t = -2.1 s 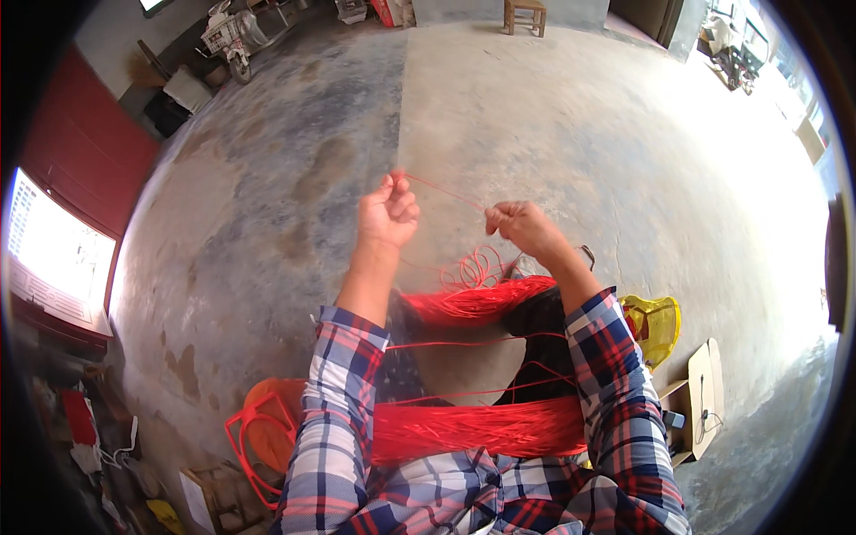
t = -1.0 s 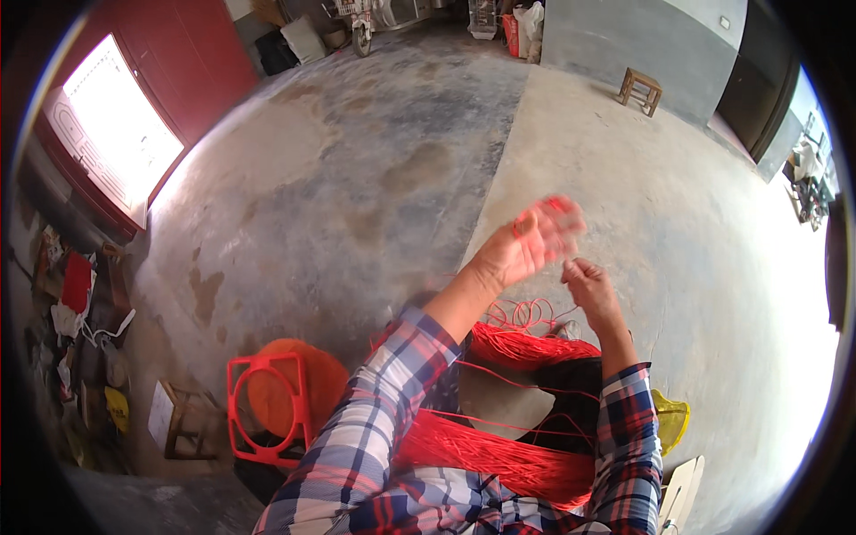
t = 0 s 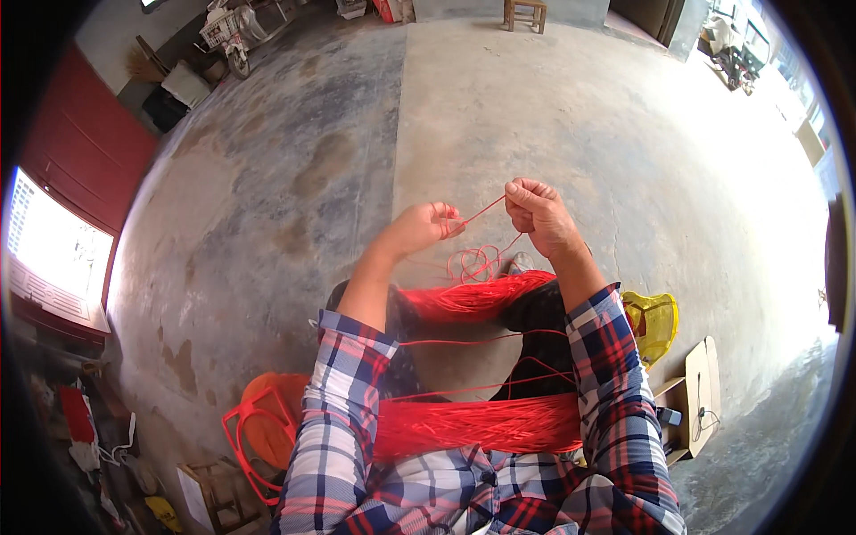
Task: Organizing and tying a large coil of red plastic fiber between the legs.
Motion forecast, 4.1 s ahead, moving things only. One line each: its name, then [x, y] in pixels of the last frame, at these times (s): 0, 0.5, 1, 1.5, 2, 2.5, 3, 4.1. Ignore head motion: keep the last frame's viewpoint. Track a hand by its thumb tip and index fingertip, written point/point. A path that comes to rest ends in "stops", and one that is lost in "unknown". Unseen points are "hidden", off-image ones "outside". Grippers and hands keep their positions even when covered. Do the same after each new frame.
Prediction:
thin red plastic fiber strand: [481, 210] [470, 209] [467, 210] [488, 212] [474, 204] [472, 213] [471, 224] [471, 227]
left hand: [463, 226]/[463, 220] [464, 219]/[458, 218] [421, 190]/[433, 175] [467, 209]/[462, 204] [468, 205]/[466, 202] [467, 209]/[464, 204] [466, 224]/[465, 218] [465, 220]/[467, 216]
right hand: [510, 183]/[514, 200] [498, 198]/[492, 202] [496, 193]/[497, 202] [498, 185]/[503, 196] [479, 191]/[481, 201] [479, 198]/[480, 204] [480, 223]/[479, 219] [482, 225]/[479, 217]

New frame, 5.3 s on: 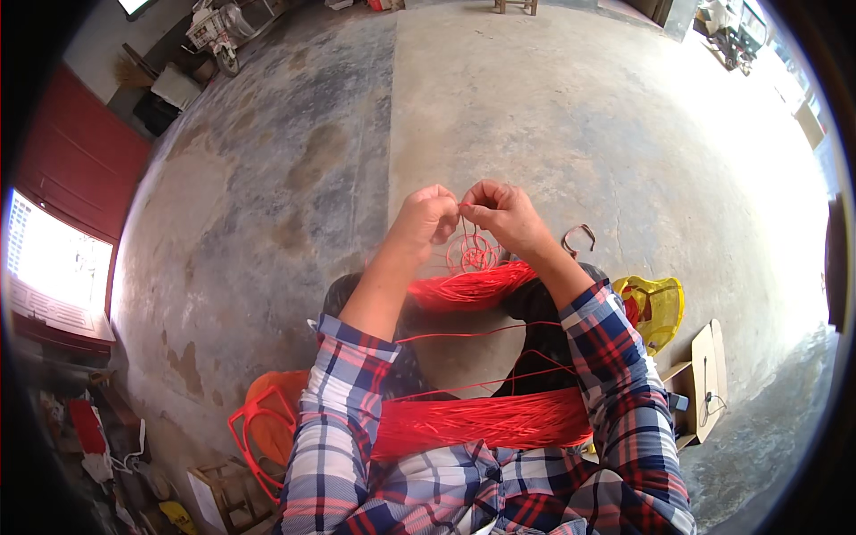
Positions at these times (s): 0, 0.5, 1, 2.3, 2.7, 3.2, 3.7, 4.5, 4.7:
thin red plastic fiber strand: [461, 211] [475, 189] [557, 181] [501, 192] [508, 201] [475, 208] [459, 215] [442, 206] [487, 213]
left hand: [453, 208]/[452, 204] [427, 200]/[423, 199] [399, 186]/[393, 187] [471, 200]/[471, 209] [468, 208]/[467, 216] [464, 202]/[463, 212] [459, 190]/[463, 189] [426, 180]/[429, 143] [478, 249]/[486, 207]
right hand: [468, 207]/[468, 208] [547, 158]/[536, 158] [752, 168]/[746, 158] [535, 167]/[529, 163] [553, 186]/[551, 182] [476, 200]/[480, 216] [463, 220]/[468, 234] [468, 210]/[471, 229] [502, 171]/[495, 192]

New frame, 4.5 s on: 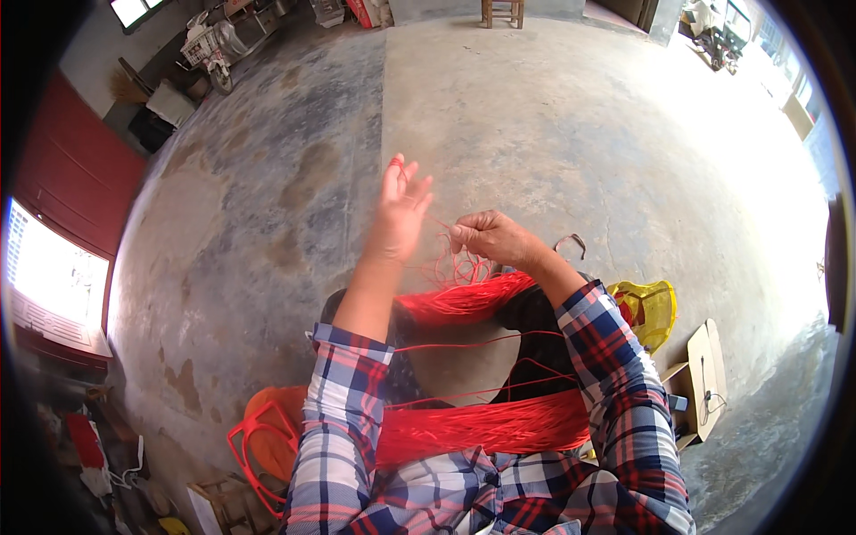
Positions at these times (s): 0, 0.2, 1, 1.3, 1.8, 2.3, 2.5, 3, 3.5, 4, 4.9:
thin red plastic fiber strand: [435, 218] [477, 223] [464, 258] [470, 257] [409, 159] [441, 250] [415, 179] [444, 221] [434, 235] [410, 183] [331, 196]
left hand: [419, 193]/[421, 158] [470, 257]/[477, 218] [450, 280]/[460, 239] [486, 268]/[484, 230] [438, 171]/[439, 151] [449, 264]/[445, 233] [444, 177]/[456, 150] [466, 235]/[456, 200] [443, 241]/[465, 215] [402, 153]/[453, 149] [307, 159]/[343, 149]
right hand: [459, 221]/[463, 239] [491, 182]/[485, 203] [476, 190]/[476, 215] [478, 189]/[480, 215] [467, 199]/[472, 222] [465, 195]/[470, 219] [465, 195]/[470, 220] [467, 194]/[475, 218] [468, 195]/[474, 220] [470, 193]/[471, 222] [456, 246]/[451, 251]

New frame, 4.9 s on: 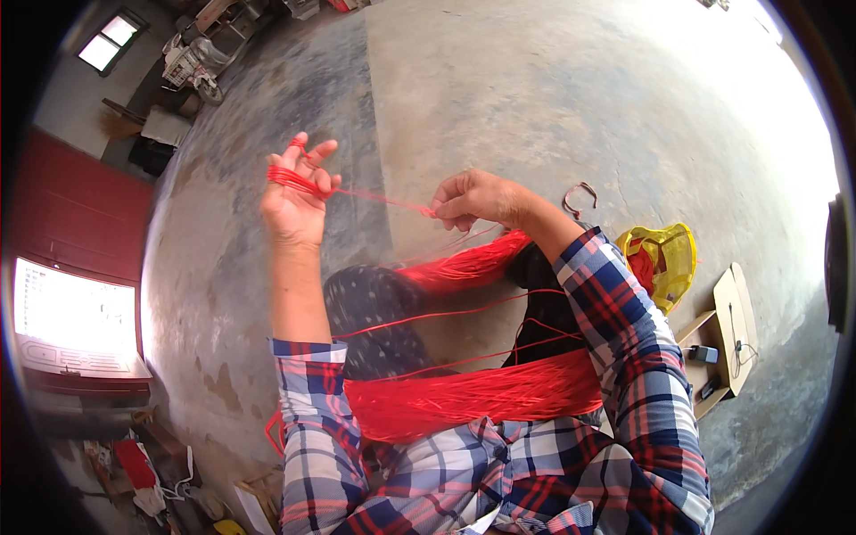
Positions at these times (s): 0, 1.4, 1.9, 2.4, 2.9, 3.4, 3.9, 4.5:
thin red plastic fiber strand: [305, 183] [389, 194] [406, 211] [458, 221] [446, 220] stops
left hand: [272, 154]/[311, 135] [415, 187]/[399, 159] [408, 210]/[419, 207] [401, 195]/[397, 195] [427, 205]/[426, 204] [414, 206]/[415, 203] [415, 208]/[415, 206] [406, 203]/[407, 198]
right hand: [442, 210]/[439, 216] [435, 195]/[433, 201] [449, 173]/[449, 179] [442, 187]/[440, 191] [442, 189]/[441, 195] [440, 181]/[440, 190] [439, 182]/[442, 191] [443, 191]/[442, 196]

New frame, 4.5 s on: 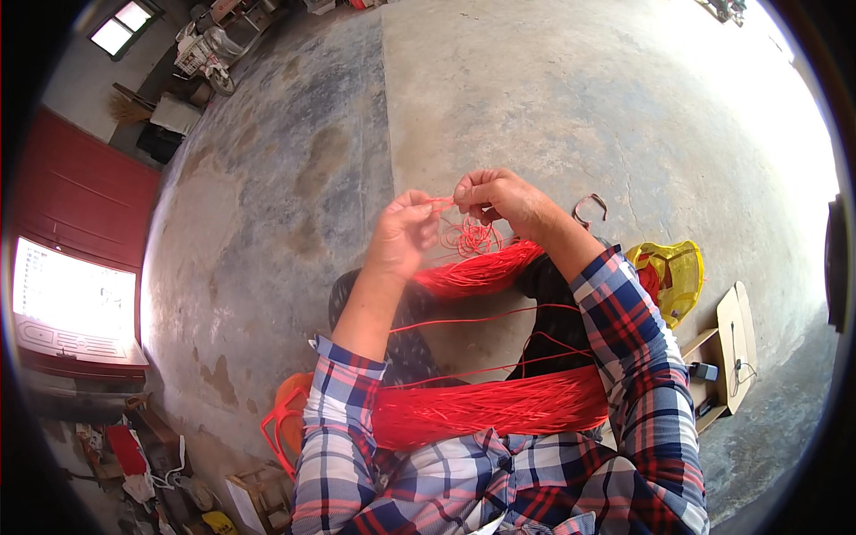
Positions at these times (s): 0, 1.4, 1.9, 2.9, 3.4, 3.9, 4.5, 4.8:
thin red plastic fiber strand: [463, 225] [462, 226] [461, 227] [464, 189] [523, 162] [486, 166] [490, 183] [475, 199]
left hand: [424, 207]/[425, 203] [438, 202]/[431, 197] [431, 202]/[430, 202] [227, 267]/[217, 284] [138, 419]/[143, 416] [231, 370]/[228, 363] [473, 198]/[479, 203] [388, 114]/[393, 106]
right hand: [462, 197]/[460, 202] [462, 197]/[460, 201] [462, 199]/[460, 204] [503, 167]/[504, 164] [549, 145]/[551, 136] [507, 141]/[512, 142] [501, 156]/[505, 155] [502, 194]/[498, 193]

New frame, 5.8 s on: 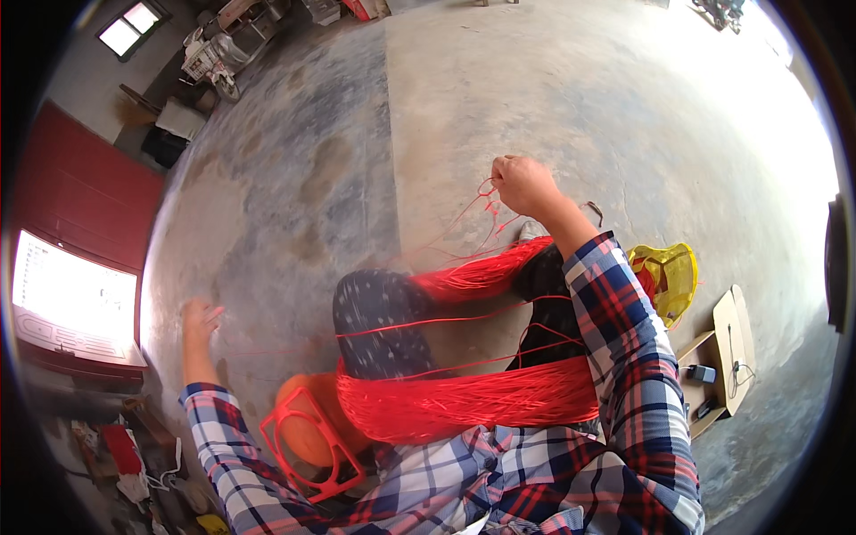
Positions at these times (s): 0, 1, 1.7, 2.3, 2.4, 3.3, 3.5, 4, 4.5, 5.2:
thin red plastic fiber strand: [487, 201] [459, 205] [475, 185] [458, 187] [456, 188] [454, 185] [453, 188] [457, 197] [457, 200] [383, 215]
left hand: [194, 312]/[196, 309] [452, 210]/[446, 207] [175, 294]/[176, 293] [374, 210]/[371, 207] [403, 198]/[399, 189] [441, 195]/[444, 196] [444, 196]/[445, 195] [449, 203]/[449, 201] [449, 223]/[441, 228] [204, 243]/[206, 257]
right hand: [503, 181]/[503, 179] [473, 185]/[476, 183] [494, 177]/[495, 176] [473, 175]/[476, 185] [469, 177]/[473, 187] [465, 190]/[465, 194] [464, 188]/[464, 194] [465, 191]/[465, 199] [468, 188]/[470, 190] [523, 184]/[522, 183]

